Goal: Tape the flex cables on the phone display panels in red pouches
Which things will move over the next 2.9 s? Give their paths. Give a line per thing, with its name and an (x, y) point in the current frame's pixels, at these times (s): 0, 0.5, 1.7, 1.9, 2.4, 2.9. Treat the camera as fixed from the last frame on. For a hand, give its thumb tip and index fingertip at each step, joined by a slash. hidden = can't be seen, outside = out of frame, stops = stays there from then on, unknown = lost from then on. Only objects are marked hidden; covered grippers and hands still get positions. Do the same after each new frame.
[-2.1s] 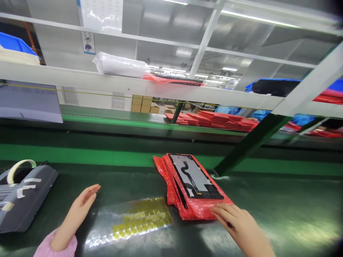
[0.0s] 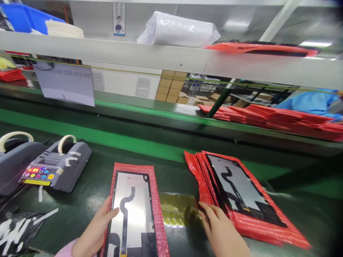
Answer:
black tweezers: hidden hidden hidden (233, 240) (191, 227) (190, 225)
left hand: (121, 207)/(119, 193) (121, 204)/(118, 192) (115, 202)/(109, 189) (111, 210)/(104, 190) (119, 251)/(122, 213) (119, 254)/(127, 216)
right hand: (202, 212)/(197, 205) (227, 210)/(220, 204) (228, 227)/(208, 210) (226, 217)/(218, 219) (178, 219)/(178, 220) (175, 213)/(176, 221)

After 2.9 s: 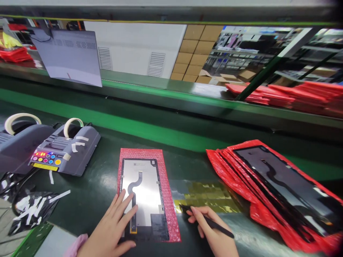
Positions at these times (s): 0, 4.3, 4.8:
black tweezers: (207, 221) hidden (150, 183)
white tape strip: (51, 176) (121, 211) (134, 196)
left hand: (129, 238)/(138, 206) (111, 227)/(118, 215) (136, 230)/(136, 208)

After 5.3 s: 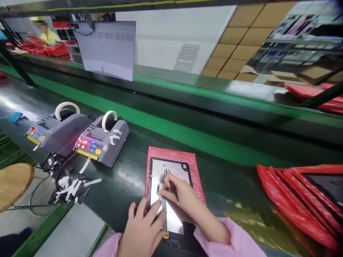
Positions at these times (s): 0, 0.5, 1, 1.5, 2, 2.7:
display panel on red pouch: (327, 191) (327, 191) (327, 191) outside (211, 192) (167, 202)
black tweezers: (172, 185) (202, 177) outside hidden outside (272, 250)
left hand: (165, 228)/(166, 211) (157, 223)/(166, 213) outside outside (224, 197)/(191, 163) (153, 192)/(144, 176)
right hand: (160, 192)/(170, 190) (188, 170)/(199, 177) outside outside unknown

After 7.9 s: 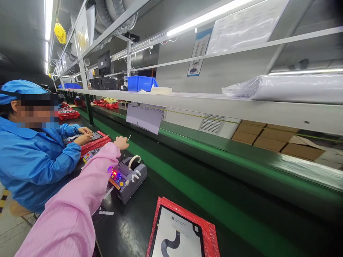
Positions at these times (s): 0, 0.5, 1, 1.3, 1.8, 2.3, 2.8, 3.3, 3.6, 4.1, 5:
black tweezers: hidden hidden outside (183, 249) (179, 236) outside hidden hidden outside outside outside
white tape strip: (129, 138) (166, 241) outside (165, 249) (163, 246) hidden hidden hidden hidden hidden hidden
left hand: (135, 139)/(133, 138) (159, 250)/(165, 244) outside outside outside outside unknown

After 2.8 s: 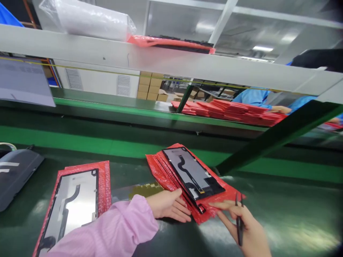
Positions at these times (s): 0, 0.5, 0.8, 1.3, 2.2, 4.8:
display panel on red pouch: (192, 171) (172, 190) (117, 201) (91, 206) (79, 210) (64, 207)
black tweezers: (239, 220) (197, 199) (142, 201) (110, 202) (147, 206) hidden
left hand: (187, 188)/(187, 206) (156, 195)/(155, 186) (71, 205)/(83, 209) (49, 215)/(58, 204) (53, 222)/(53, 201) outside/(60, 254)
right hand: (215, 210)/(229, 222) (183, 192)/(198, 195) (130, 197)/(140, 199) (97, 199)/(109, 202) (134, 198)/(142, 202) unknown

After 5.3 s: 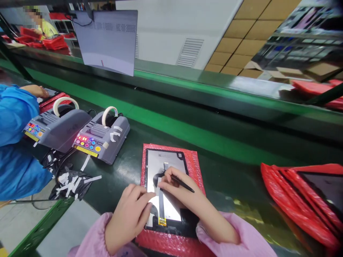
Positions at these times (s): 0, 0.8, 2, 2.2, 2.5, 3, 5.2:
display panel on red pouch: (324, 193) (324, 193) outside (242, 234) (181, 200) (175, 193) (175, 193)
black tweezers: (180, 182) (242, 193) outside (298, 238) (224, 199) (287, 229) hidden
left hand: (149, 205)/(159, 197) (173, 221)/(183, 220) outside/(303, 219) (196, 201)/(188, 196) (141, 184)/(141, 187) unknown
right hand: (159, 183)/(171, 184) (223, 177)/(231, 185) outside (265, 221)/(272, 221) (206, 187)/(212, 193) (276, 207)/(250, 202) unknown

